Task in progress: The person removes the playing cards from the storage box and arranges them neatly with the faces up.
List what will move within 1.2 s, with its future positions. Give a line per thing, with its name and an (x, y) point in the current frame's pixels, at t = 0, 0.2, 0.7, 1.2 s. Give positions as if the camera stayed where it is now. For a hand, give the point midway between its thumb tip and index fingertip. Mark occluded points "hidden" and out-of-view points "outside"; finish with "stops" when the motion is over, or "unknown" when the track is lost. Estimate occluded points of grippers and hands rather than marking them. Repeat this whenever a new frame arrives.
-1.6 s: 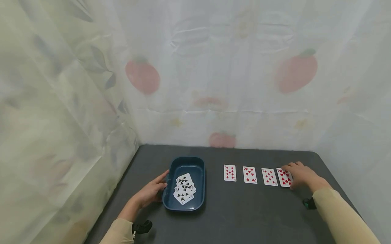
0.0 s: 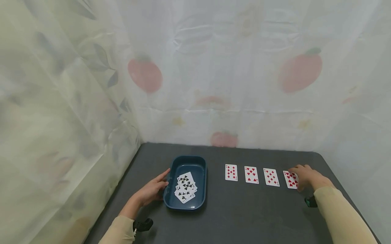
right hand: (291, 182) (291, 182) (291, 182) (276, 170)

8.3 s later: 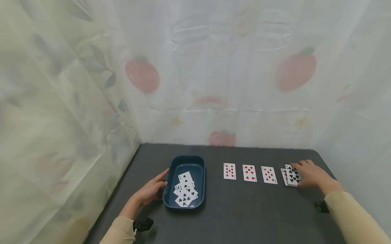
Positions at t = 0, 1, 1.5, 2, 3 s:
nine of clubs playing card: (293, 175) (310, 180) stops
right hand: (291, 176) (309, 180) (309, 181) (311, 181) (251, 167)

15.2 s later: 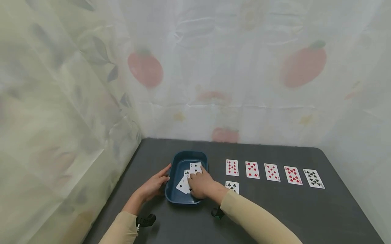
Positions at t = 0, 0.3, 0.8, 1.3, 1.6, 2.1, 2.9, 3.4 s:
three of clubs playing card: (191, 186) (190, 186) (190, 186) (190, 186) (190, 186) (189, 188) (184, 193) (193, 181)

